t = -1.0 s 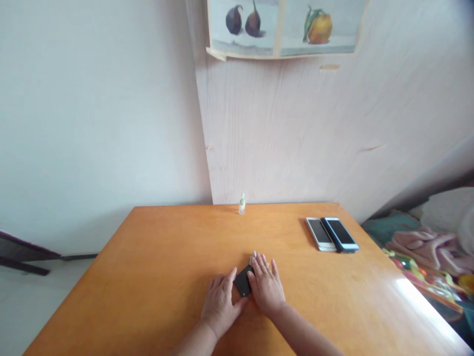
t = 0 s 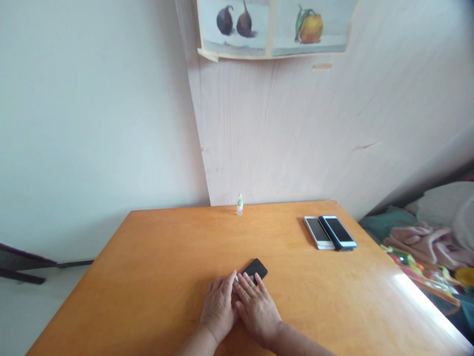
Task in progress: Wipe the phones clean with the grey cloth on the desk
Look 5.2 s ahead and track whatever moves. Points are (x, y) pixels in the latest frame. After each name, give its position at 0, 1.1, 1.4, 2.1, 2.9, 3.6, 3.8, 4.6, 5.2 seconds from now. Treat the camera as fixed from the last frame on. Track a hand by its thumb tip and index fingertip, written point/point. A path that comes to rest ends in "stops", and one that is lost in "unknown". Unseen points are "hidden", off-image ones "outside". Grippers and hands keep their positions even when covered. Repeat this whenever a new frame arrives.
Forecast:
grey cloth: (238, 278) (253, 277) (260, 268) (244, 272) (270, 276) (260, 276) (244, 296) hidden hidden
right hand: (242, 295)/(236, 276) (253, 301)/(250, 280) (258, 289)/(255, 271) (248, 285)/(244, 268) (274, 268)/(273, 269) (261, 275)/(260, 277) (252, 284)/(252, 286) (246, 277)/(245, 280) (244, 280)/(244, 284)

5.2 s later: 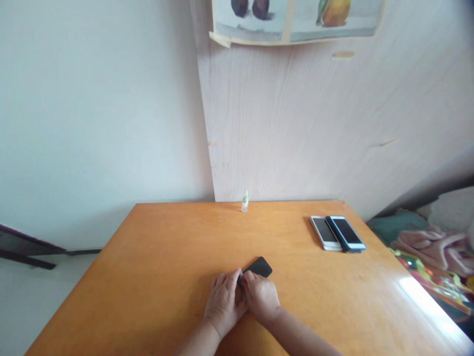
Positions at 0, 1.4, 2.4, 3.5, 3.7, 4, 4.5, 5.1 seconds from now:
black smartphone: (256, 272) (252, 275) (253, 277) (254, 287) (253, 287) (253, 284) (259, 283) (269, 293)
grey cloth: hidden (283, 275) (285, 284) (285, 282) (285, 283) (284, 284) (283, 283) (283, 289)
left hand: (241, 295)/(240, 271) (242, 293)/(239, 271) (237, 297)/(238, 275) (234, 295)/(239, 279) (238, 293)/(239, 278) (246, 287)/(237, 270) (274, 298)/(261, 276) (280, 312)/(271, 285)
right hand: (248, 277)/(247, 280) (287, 270)/(288, 277) (288, 282)/(289, 288) (289, 278)/(290, 281) (288, 277)/(289, 280) (287, 276)/(287, 278) (288, 279)/(285, 276) (281, 284)/(281, 287)

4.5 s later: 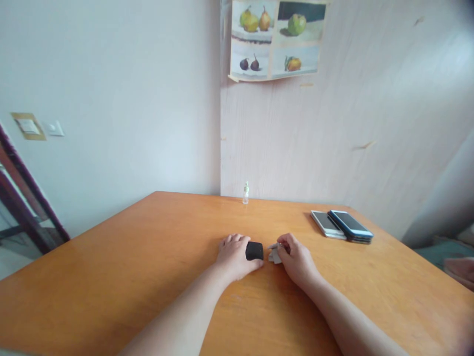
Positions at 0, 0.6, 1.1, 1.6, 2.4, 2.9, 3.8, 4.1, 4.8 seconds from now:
black smartphone: (250, 250) (258, 259) (260, 262) (262, 262) (255, 258) (257, 254) (262, 255) (263, 256) (268, 261)
grey cloth: (275, 253) (274, 259) hidden hidden (270, 257) (266, 256) (265, 254) (261, 265) (276, 250)
left hand: (263, 266)/(253, 245) (269, 279)/(262, 253) (272, 282)/(263, 258) (273, 283)/(263, 258) (266, 275)/(248, 238) (269, 278)/(249, 233) (263, 275)/(253, 233) (263, 280)/(259, 238) (262, 280)/(259, 237)
right hand: (281, 248)/(277, 246) (273, 252)/(273, 257) (268, 264)/(265, 263) (267, 263)/(267, 262) (275, 252)/(275, 254) (271, 258)/(274, 253) (272, 257)/(271, 256) (269, 268)/(269, 266) (280, 250)/(281, 252)

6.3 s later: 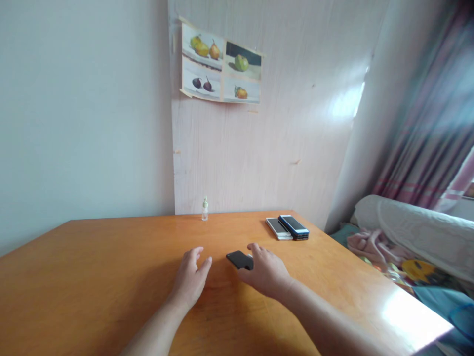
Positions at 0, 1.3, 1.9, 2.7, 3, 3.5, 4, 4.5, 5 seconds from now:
black smartphone: (243, 261) (275, 224) (281, 232) (280, 228) stops
left hand: (208, 257)/(203, 249) (214, 266)/(210, 256) (214, 266)/(210, 256) (213, 267)/(209, 258) (213, 267)/(211, 260) (217, 276)/(216, 271) (201, 302)/(201, 291) outside/(153, 335) outside
right hand: (244, 271)/(248, 251) (267, 219)/(269, 215) (267, 224)/(268, 222) (277, 230)/(279, 231) (269, 239)/(269, 241) (259, 277)/(260, 269) (258, 274)/(261, 265) (259, 272)/(263, 262) (261, 273)/(263, 266)

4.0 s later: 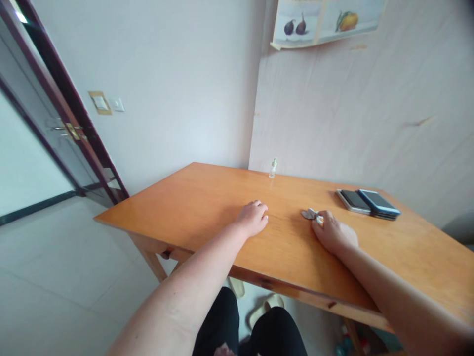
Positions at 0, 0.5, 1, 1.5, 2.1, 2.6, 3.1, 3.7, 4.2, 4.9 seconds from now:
left hand: (267, 218)/(267, 213) (258, 241)/(240, 220) (199, 226)/(183, 212) (185, 232)/(171, 218) (183, 232)/(170, 218) (181, 233)/(170, 219) (175, 234)/(169, 221) (177, 234)/(173, 222) (174, 236)/(171, 221) (214, 238)/(202, 217)

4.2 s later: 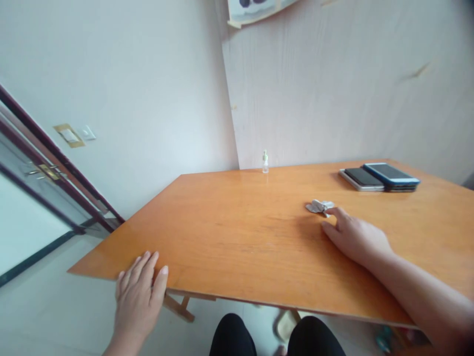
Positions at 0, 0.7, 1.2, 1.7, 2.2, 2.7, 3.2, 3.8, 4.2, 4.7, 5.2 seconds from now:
black smartphone: (363, 177) (363, 177) (363, 177) (363, 177) (363, 177) (363, 177) (348, 174) (334, 172) (333, 170) (342, 173) (311, 178)
white smartphones stacked together: (361, 183) (361, 183) (361, 183) (361, 183) (361, 183) (361, 183) (345, 179) (332, 178) (332, 173) (339, 177) (309, 182)
left hand: (161, 274)/(157, 254) (211, 263)/(194, 239) (261, 238)/(243, 215) (268, 211)/(247, 198) stops
right hand: (325, 223)/(327, 214) (326, 221)/(325, 213) (325, 223)/(323, 214) (325, 222)/(323, 208) (344, 195)/(343, 194) (360, 183)/(373, 180) (338, 178)/(361, 179) (321, 179)/(341, 176) (317, 169)/(343, 166) (331, 177)/(350, 175) (306, 185)/(314, 179)

